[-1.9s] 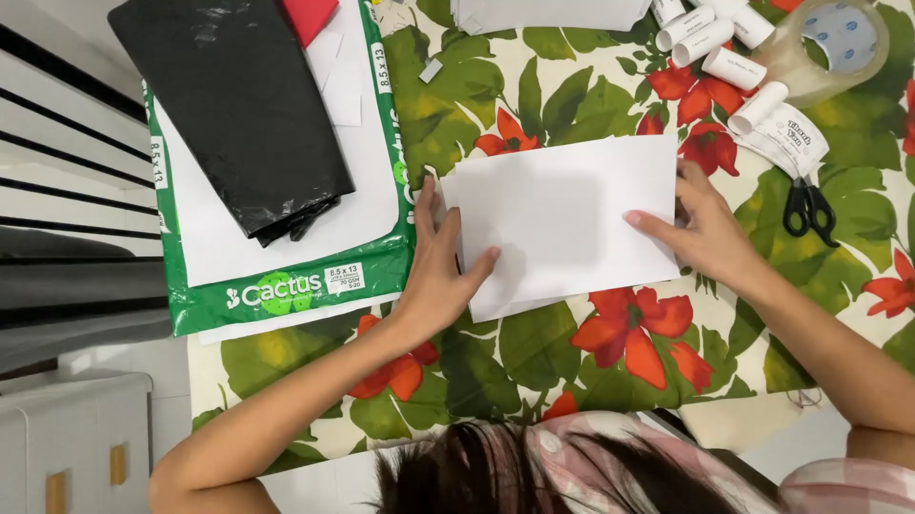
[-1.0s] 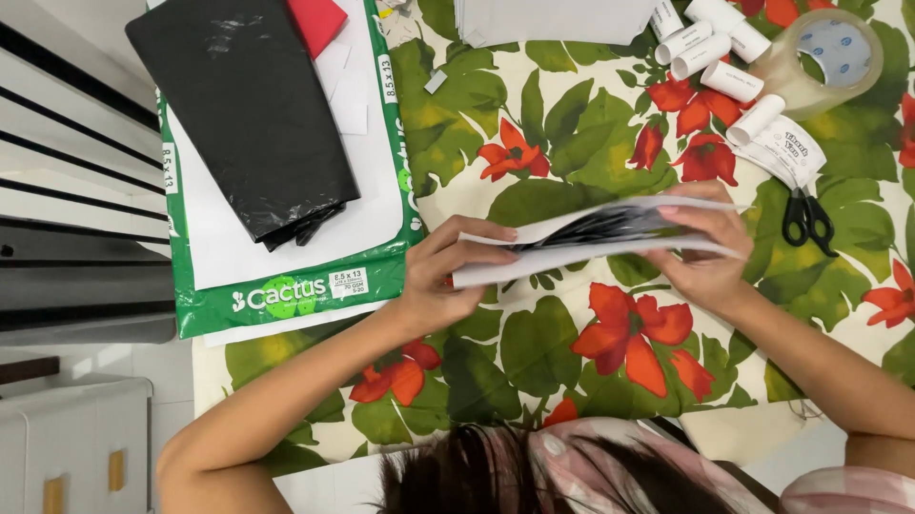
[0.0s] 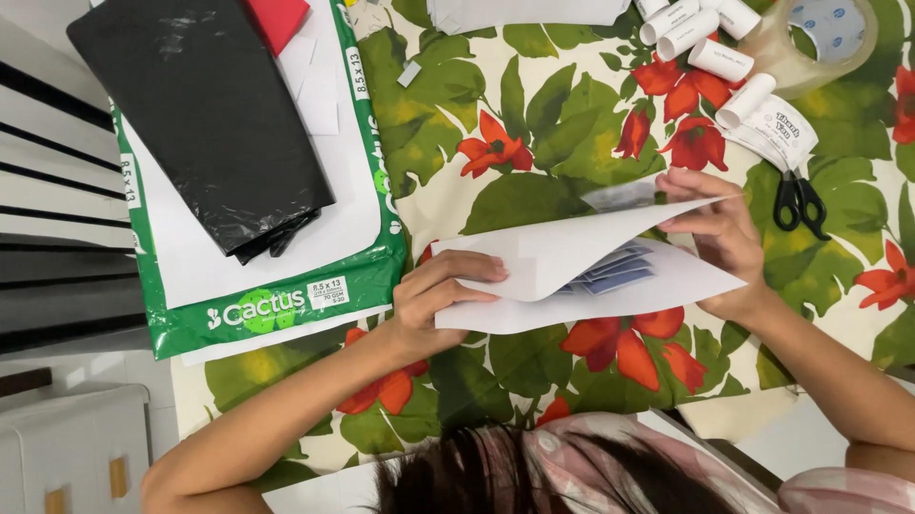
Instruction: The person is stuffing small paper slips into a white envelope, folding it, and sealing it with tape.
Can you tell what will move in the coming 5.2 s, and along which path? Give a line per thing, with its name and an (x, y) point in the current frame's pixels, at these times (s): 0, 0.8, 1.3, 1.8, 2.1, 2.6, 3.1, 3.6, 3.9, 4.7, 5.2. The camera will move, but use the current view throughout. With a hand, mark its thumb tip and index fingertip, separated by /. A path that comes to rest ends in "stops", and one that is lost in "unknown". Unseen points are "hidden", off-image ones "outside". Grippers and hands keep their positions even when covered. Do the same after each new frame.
white paper sheet: (586, 271) (581, 275) (584, 271) (581, 269) (582, 270) (584, 271) (580, 270) (582, 263) (583, 257) (529, 188) (525, 195)
single blue and white packet: (622, 196) (548, 177) (778, 93) (683, 242) (660, 231) (755, 276) (616, 241) hidden hidden hidden hidden
stack of blue and white packets: hidden hidden (541, 285) (538, 279) (534, 277) (533, 274) (531, 275) (533, 268) (535, 266) hidden hidden
left hand: (489, 300)/(496, 295) (486, 306)/(494, 303) (469, 293)/(489, 279) (471, 287)/(486, 267) (467, 289)/(482, 268) (470, 285)/(479, 263) (478, 283)/(480, 262) (477, 282)/(482, 260) (477, 280)/(481, 260) (460, 198)/(434, 181) (467, 196)/(441, 179)
right hand: (659, 259)/(664, 224) (565, 190)/(554, 131) (774, 110)/(818, 90) (686, 223)/(690, 215) (658, 220)/(663, 210) (761, 253)/(722, 255) (630, 226)/(635, 200) (660, 234)/(661, 225) (615, 226)/(600, 202) (590, 206)/(595, 193) (572, 205)/(582, 194)

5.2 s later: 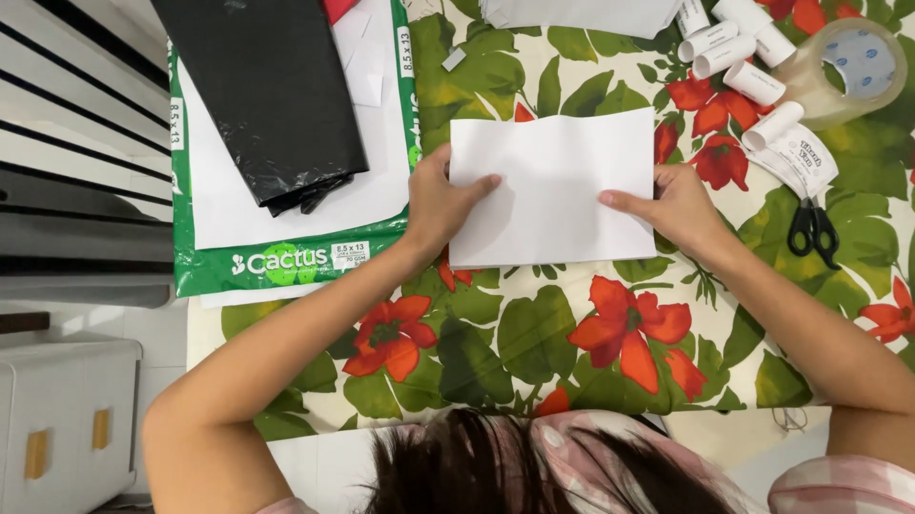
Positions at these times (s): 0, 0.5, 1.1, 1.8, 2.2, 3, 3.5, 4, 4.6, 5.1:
white paper sheet: (552, 188) (556, 189) (554, 203) (557, 268) (557, 289) stops
left hand: (500, 179)/(476, 160) (540, 199)/(521, 118) (549, 204)/(535, 147) (577, 405)/(521, 354) (506, 203)/(480, 183) (545, 272)/(517, 144) (533, 281)/(548, 145) (522, 280)/(546, 180) (523, 283)/(540, 177) (510, 281)/(531, 186)
right hand: (600, 199)/(609, 191) (618, 187)/(652, 123) (568, 206)/(574, 148) (665, 351)/(664, 316) (602, 223)/(617, 161) (574, 270)/(594, 136) (575, 276)/(554, 145) (573, 276)/(546, 151) (574, 274)/(539, 153) (578, 275)/(547, 158)

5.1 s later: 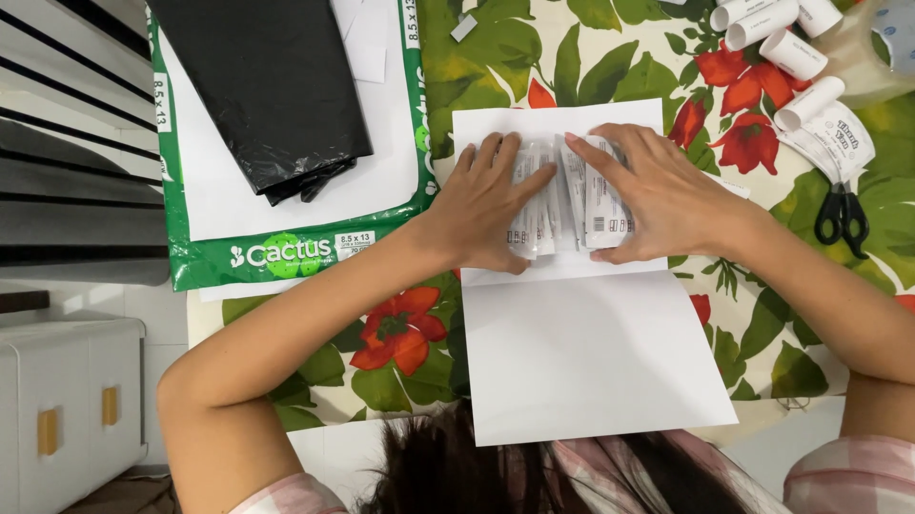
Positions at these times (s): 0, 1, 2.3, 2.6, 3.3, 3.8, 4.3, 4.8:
stack of blue and white packets: (533, 203) (544, 198) (544, 207) (542, 214) (558, 206) (555, 185) (578, 160) (549, 164)
stack of blue and white packets: (598, 194) (619, 183) (617, 194) (646, 186) (624, 200) (628, 173) (706, 154) (686, 162)
left hand: (525, 268)/(549, 167) (564, 203)/(540, 122) (539, 211)/(509, 139) (538, 217)/(475, 150) (550, 221)/(533, 160) (532, 212)/(568, 164) (562, 187)/(559, 130) (545, 197)/(530, 153)
right hand: (598, 263)/(569, 137) (617, 212)/(633, 105) (592, 230)/(606, 166) (629, 210)/(638, 161) (599, 219)/(591, 181) (628, 216)/(647, 163) (681, 177)/(731, 121) (653, 185)/(677, 141)

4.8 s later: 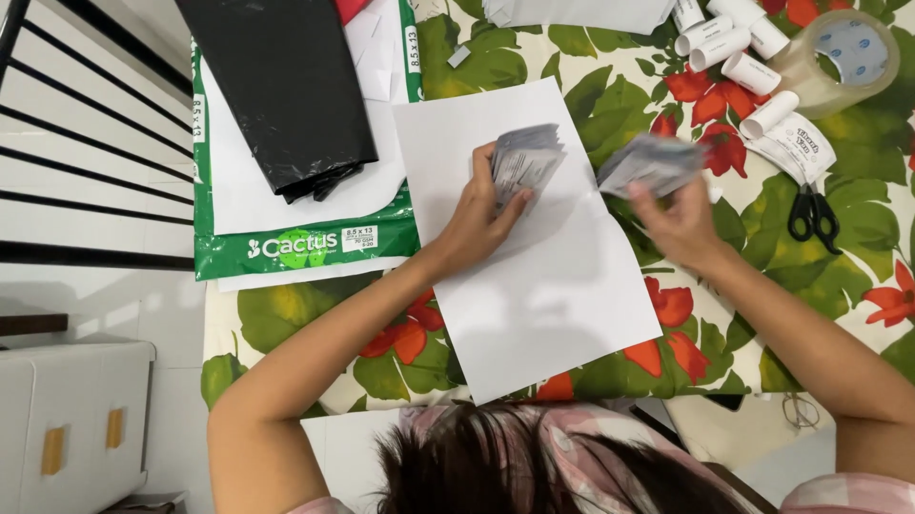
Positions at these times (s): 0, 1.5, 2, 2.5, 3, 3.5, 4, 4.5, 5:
stack of blue and white packets: (652, 166) (604, 158) (594, 181) (598, 176) (588, 170) stops
left hand: (526, 196)/(511, 158) (513, 192)/(507, 165) (538, 178)/(506, 150) (549, 180)/(509, 153) (551, 164)/(508, 145) (528, 237)/(531, 173) (523, 229)/(529, 170) (521, 229)/(527, 164) (525, 230)/(522, 165)
right hand: (626, 189)/(643, 148) (625, 206)/(629, 153) (597, 203)/(624, 135) (597, 192)/(626, 141) (577, 182)/(613, 120) (596, 220)/(588, 165) (597, 221)/(593, 159) (598, 216)/(596, 166) (603, 223)/(605, 164)

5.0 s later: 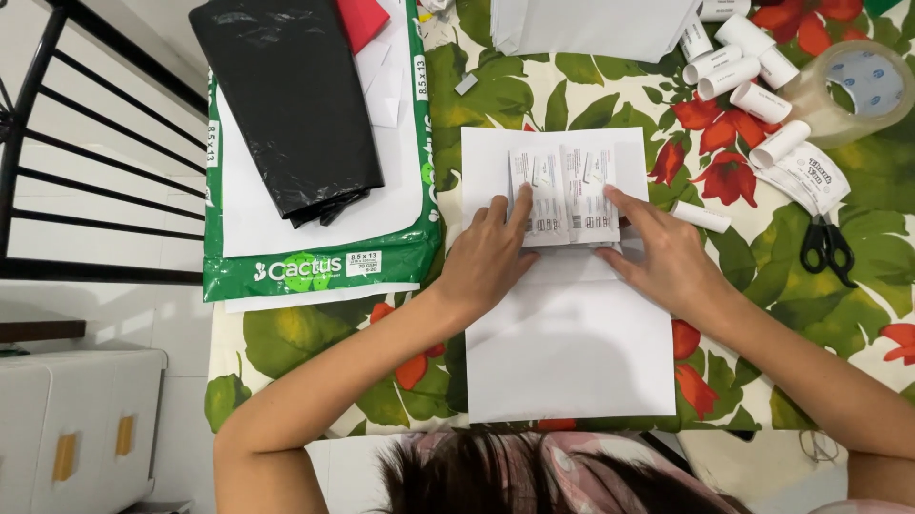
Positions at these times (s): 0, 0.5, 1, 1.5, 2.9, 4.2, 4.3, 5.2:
white paper sheet: (565, 276) (565, 276) (565, 276) (567, 271) (560, 196) (563, 198) (564, 195) (571, 206)
left hand: (528, 257)/(525, 193) (501, 256)/(513, 203) (465, 358)/(476, 305) (464, 297)/(494, 277) (575, 227)/(556, 137) (556, 229)/(538, 151) (556, 226)/(539, 153) (547, 240)/(563, 150)
right hand: (607, 252)/(609, 194) (619, 261)/(638, 184) (675, 334)/(654, 291) (654, 323)/(649, 295) (574, 222)/(566, 154) (580, 230)/(573, 147) (579, 226)/(574, 146) (592, 234)/(580, 160)

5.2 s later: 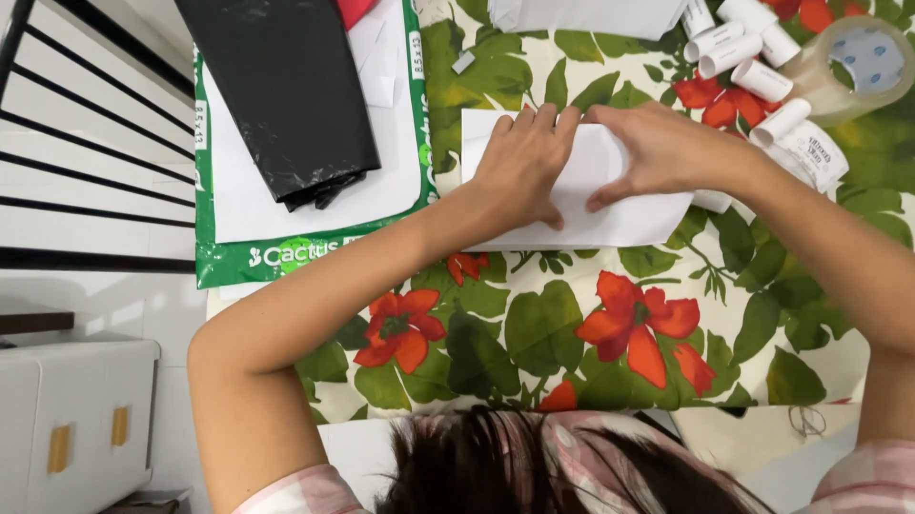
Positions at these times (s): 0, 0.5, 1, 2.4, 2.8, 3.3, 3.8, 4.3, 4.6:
white paper sheet: (575, 186) (550, 210) (556, 221) (553, 202) (552, 209) (551, 201) (554, 201) (555, 210) (564, 213)
stack of blue and white packets: hidden hidden (548, 266) hidden hidden hidden hidden (546, 244) (546, 243)
stack of blue and white packets: hidden hidden (594, 263) hidden (585, 250) (589, 239) (581, 245) stops
left hand: (551, 221)/(569, 126) (571, 253)/(567, 240) (580, 299)/(583, 270) (572, 271)/(597, 228) (564, 290)/(586, 275) (574, 287)/(574, 256) (564, 271)/(559, 193) (546, 168)/(530, 116) (557, 163)/(577, 138)
right hand: (598, 213)/(585, 137) (598, 273)/(603, 235) (620, 325)/(602, 268) (607, 231)/(607, 209) (616, 305)/(605, 259) (599, 315)/(583, 257) (593, 274)/(571, 257) stops

